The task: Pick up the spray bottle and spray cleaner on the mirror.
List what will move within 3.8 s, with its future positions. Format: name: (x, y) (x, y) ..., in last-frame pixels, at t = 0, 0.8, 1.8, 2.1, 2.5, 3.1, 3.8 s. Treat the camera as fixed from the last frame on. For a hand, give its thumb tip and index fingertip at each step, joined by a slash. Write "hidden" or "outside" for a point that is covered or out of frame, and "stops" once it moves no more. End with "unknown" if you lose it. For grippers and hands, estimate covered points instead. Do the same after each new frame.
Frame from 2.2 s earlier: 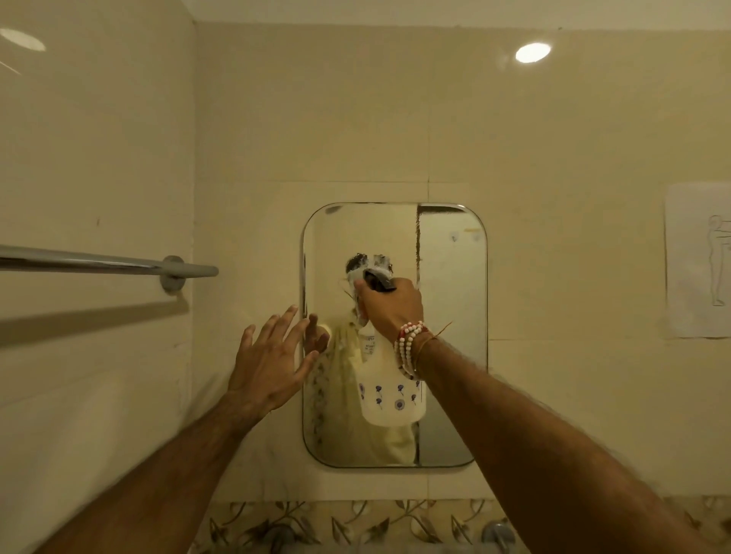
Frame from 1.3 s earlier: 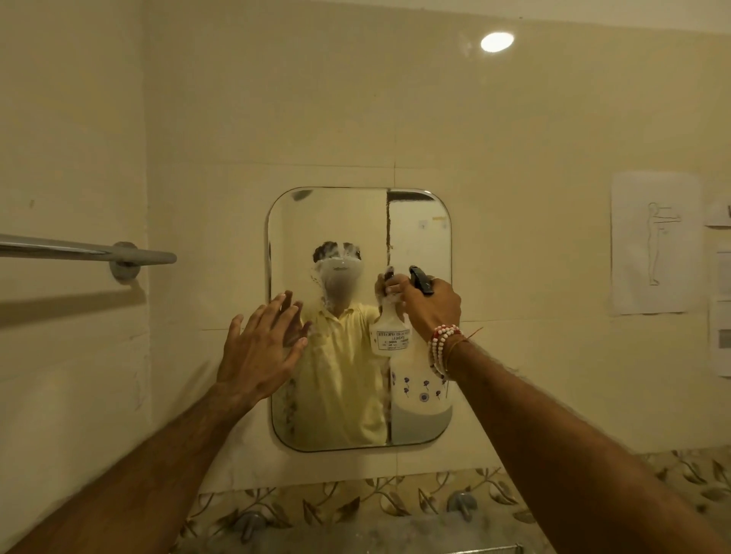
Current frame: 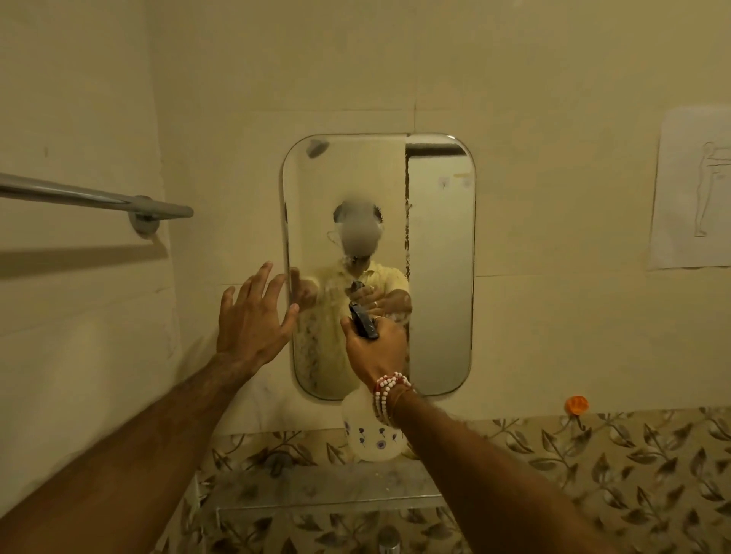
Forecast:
white spray bottle with black nozzle: (371, 404) (420, 458) (487, 488) (485, 491) (502, 496) (620, 543) outside
left hand: (294, 306)/(279, 277) (322, 323)/(310, 294) (371, 342)/(360, 307) (389, 357)/(380, 321) (415, 379)/(408, 340) (533, 428)/(524, 387) (648, 545)/(633, 502)
right hand: (343, 318)/(352, 336) (395, 360)/(405, 385) (463, 391)/(467, 404) (464, 391)/(468, 415) (489, 399)/(491, 409) (607, 440)/(611, 471) (653, 547)/(691, 545)

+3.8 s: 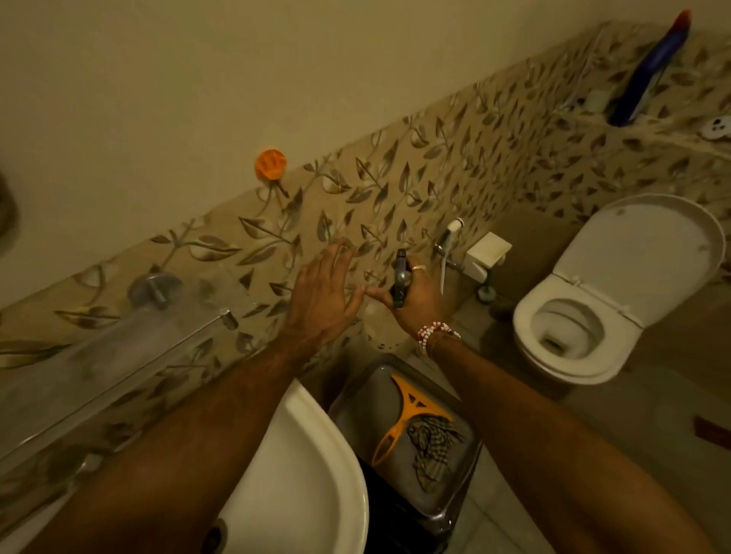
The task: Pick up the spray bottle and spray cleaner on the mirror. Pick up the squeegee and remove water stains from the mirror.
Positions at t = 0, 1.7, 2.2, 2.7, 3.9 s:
white spray bottle with black nozzle: (389, 314) (376, 395) (376, 395) (376, 395) hidden
orange squeegee: (408, 411) hidden hidden (429, 269) hidden
left hand: (363, 287)/(350, 250) (372, 357)/(366, 325) (391, 336)/(382, 300) (394, 239)/(382, 193) unknown

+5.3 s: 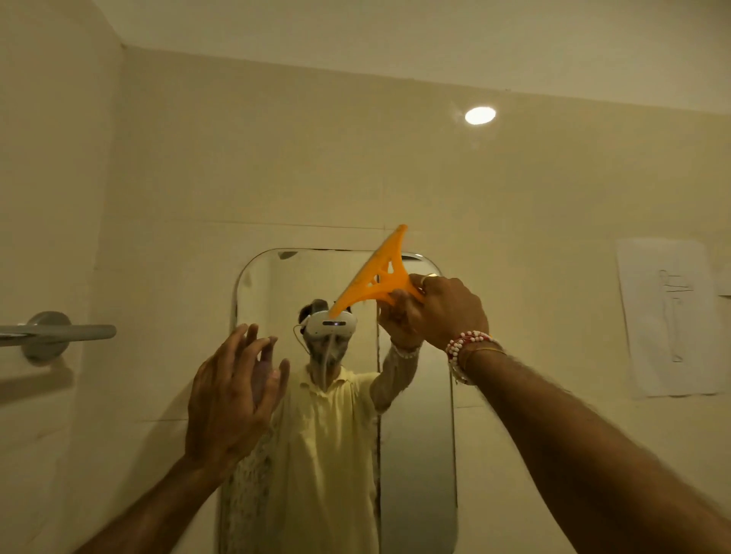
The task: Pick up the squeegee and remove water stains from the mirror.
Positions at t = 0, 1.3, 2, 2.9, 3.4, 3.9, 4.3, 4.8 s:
orange squeegee: (392, 282) (450, 355) (389, 377) (305, 351) (272, 344) (276, 392) (283, 549) (318, 398)
left hand: (274, 368)/(264, 343) (271, 387)/(259, 354) (263, 384)/(251, 352) (201, 403)/(190, 355) (188, 402)/(178, 354) (188, 429)/(180, 381) (211, 455)/(205, 406) (241, 417)/(227, 374)
right hand: (395, 288)/(407, 280) (443, 357)/(450, 361) (379, 386)/(372, 415) (296, 370)/(289, 396) (266, 351)/(263, 376) (270, 415)/(268, 446) outside (310, 419)/(317, 451)

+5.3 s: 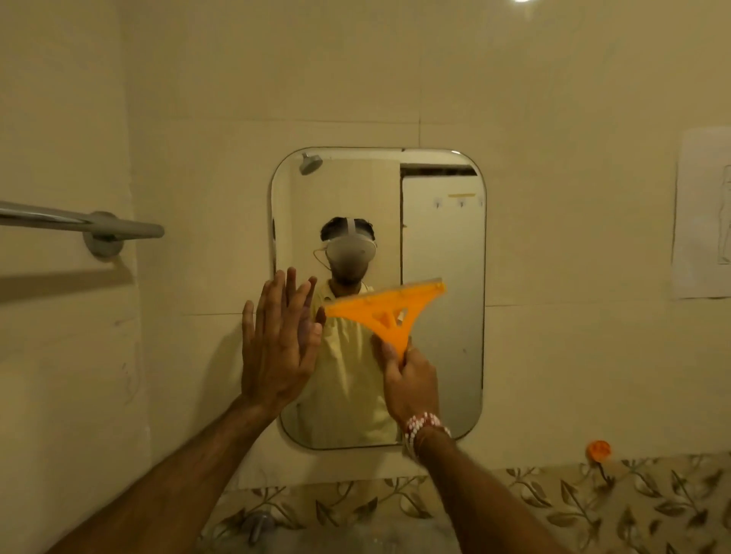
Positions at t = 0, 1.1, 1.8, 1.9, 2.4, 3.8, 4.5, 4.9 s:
orange squeegee: (395, 327) (458, 287) (403, 358) (357, 334) (322, 379) (414, 411) (473, 378) (470, 365)
left hand: (314, 326)/(301, 281) (359, 328)/(343, 283) (315, 343)/(308, 306) (291, 335)/(286, 302) (251, 357)/(244, 326) (365, 362)/(357, 333) (381, 359)/(374, 331) (382, 354)/(376, 325)
right hand: (388, 350)/(386, 365) (454, 296)/(446, 318) (393, 374)/(395, 400) (354, 352)/(355, 377) (324, 401)/(337, 425) (428, 432)/(456, 439) (484, 396)/(499, 419) (466, 379)/(474, 412)

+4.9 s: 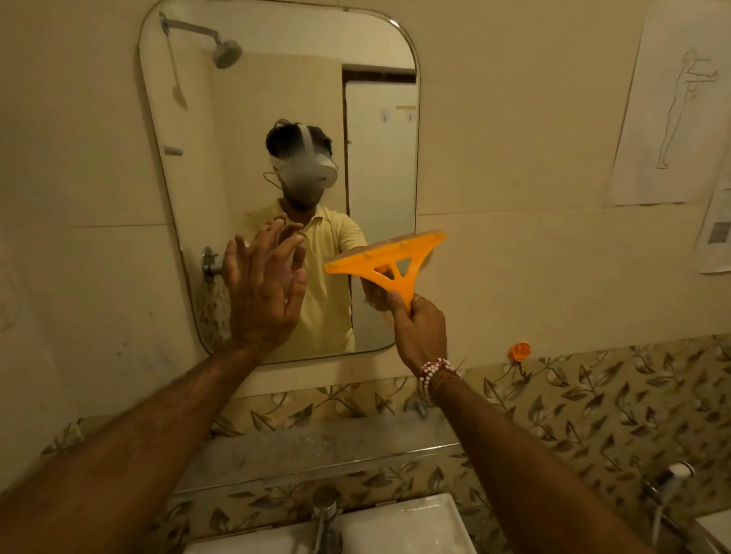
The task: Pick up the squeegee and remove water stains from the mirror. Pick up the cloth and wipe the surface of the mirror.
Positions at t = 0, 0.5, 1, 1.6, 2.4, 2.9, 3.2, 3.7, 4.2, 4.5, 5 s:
orange squeegee: (399, 276) (392, 352) (386, 390) (475, 401) (628, 524) outside outside outside outside outside hidden
checkered cloth: hidden hidden hidden hidden outside outside outside outside outside outside (652, 423)
left hand: (299, 266)/(293, 236) (292, 303)/(291, 273) (292, 329)/(293, 299) (384, 368)/(386, 338) (601, 470)/(602, 448) outside/(587, 546) outside outside outside outside/(642, 553) (634, 375)/(621, 338)
right hand: (393, 290)/(399, 321) (389, 365)/(390, 396) (385, 396)/(390, 426) (478, 415)/(470, 448) (619, 551)/outside outside outside outside outside outside (663, 412)/(676, 408)

